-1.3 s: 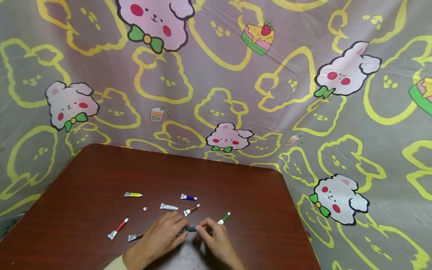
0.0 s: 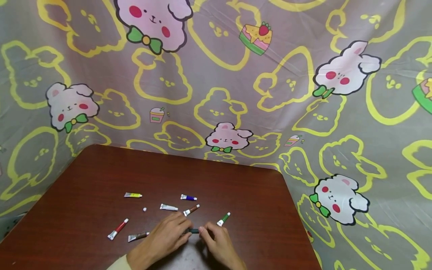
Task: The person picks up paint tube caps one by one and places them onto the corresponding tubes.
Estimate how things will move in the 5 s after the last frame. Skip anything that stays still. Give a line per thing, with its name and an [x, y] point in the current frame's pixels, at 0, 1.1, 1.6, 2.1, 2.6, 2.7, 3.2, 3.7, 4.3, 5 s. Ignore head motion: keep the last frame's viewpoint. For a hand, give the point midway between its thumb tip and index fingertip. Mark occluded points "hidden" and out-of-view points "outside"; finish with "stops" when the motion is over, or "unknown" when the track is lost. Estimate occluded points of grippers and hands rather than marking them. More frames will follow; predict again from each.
dark green paint tube: [193, 231] [196, 233] [192, 234] [190, 237] [186, 237] stops
small white tube cap: [200, 231] [202, 234] [198, 235] [195, 240] [193, 240] [193, 240] hidden hidden [195, 241] [195, 241]
left hand: [191, 233] [193, 235] [189, 235] [186, 237] [183, 236] [181, 235] [169, 225] [155, 217] [139, 204] [134, 197]
right hand: [200, 234] [200, 236] [204, 235] [198, 243] [191, 248] [188, 249] [172, 254] [157, 253] [150, 252] [151, 252]

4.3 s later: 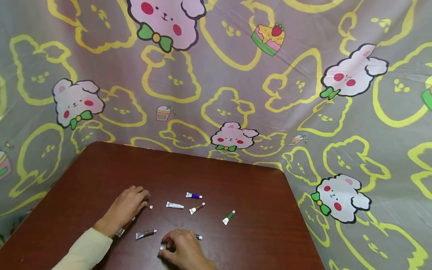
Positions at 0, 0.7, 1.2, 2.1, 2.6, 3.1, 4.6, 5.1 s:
yellow paint tube: [141, 193] [143, 194] [141, 195] [161, 206] [176, 210] [186, 215] [195, 222] [196, 223]
small white tube cap: [161, 248] [163, 247] [168, 243] [193, 226] [202, 223] stops
left hand: [147, 202] [141, 195] [138, 197] [159, 208] [174, 213] [186, 217] [197, 224] [198, 226]
right hand: [160, 249] [160, 250] [165, 246] [190, 228] [200, 225] [203, 224] stops

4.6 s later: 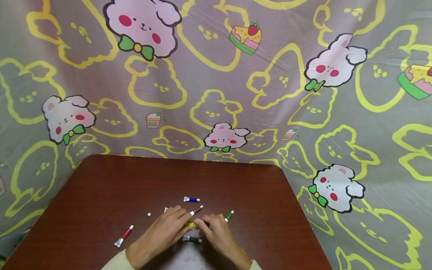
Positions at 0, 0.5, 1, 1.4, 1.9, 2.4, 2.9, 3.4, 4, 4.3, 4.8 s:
yellow paint tube: [190, 224] [191, 226] [190, 226] [190, 226] [190, 225] [190, 223] [183, 219] [167, 209] [151, 204] [147, 205] [145, 205]
small white tube cap: [196, 224] [198, 225] [196, 226] [197, 225] [197, 225] [198, 222] [190, 217] [174, 208] [157, 202] [153, 204] [151, 203]
left hand: [192, 226] [193, 228] [193, 229] [192, 228] [192, 227] [193, 226] [185, 220] [167, 211] [150, 205] [146, 207] [143, 207]
right hand: [196, 227] [198, 224] [197, 230] [196, 226] [195, 228] [199, 226] [190, 220] [181, 215] [170, 209] [162, 210] [152, 212]

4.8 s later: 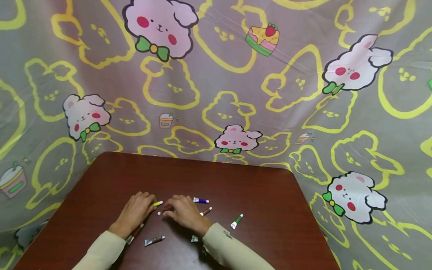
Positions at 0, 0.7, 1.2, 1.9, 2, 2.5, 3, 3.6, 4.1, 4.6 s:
dark brown paint tube: [155, 240] [155, 240] [155, 240] [160, 238] [161, 237] [163, 236] [174, 229] [190, 225] [197, 224] [200, 224]
small white tube cap: [159, 213] [159, 213] [161, 212] [188, 212] [190, 213] [199, 216] [209, 220] [209, 224] [207, 224] [204, 224]
left hand: [154, 206] [151, 214] [154, 223] [161, 239] [162, 239] [162, 237] [172, 229] [186, 226] [193, 226] [194, 227]
right hand: [163, 212] [157, 214] [160, 213] [183, 213] [186, 214] [197, 217] [206, 222] [207, 226] [203, 225] [201, 227]

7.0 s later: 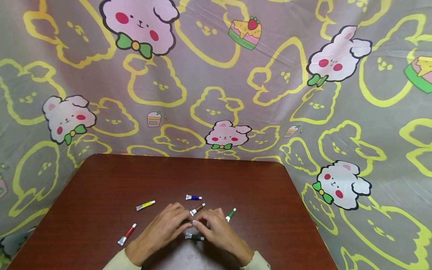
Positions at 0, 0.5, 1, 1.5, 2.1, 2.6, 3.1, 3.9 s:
dark brown paint tube: [188, 222] [188, 222] [189, 222] [191, 221] [190, 221] [191, 221] [188, 222] [169, 230]
small white tube cap: [193, 222] [194, 222] [194, 221] [196, 221] [196, 221] [196, 221] [193, 221] [174, 230]
left hand: [192, 224] [193, 224] [191, 224] [194, 223] [193, 224] [194, 224] [190, 223] [170, 231]
right hand: [194, 225] [192, 220] [194, 223] [198, 222] [194, 223] [196, 224] [197, 224] [213, 224]

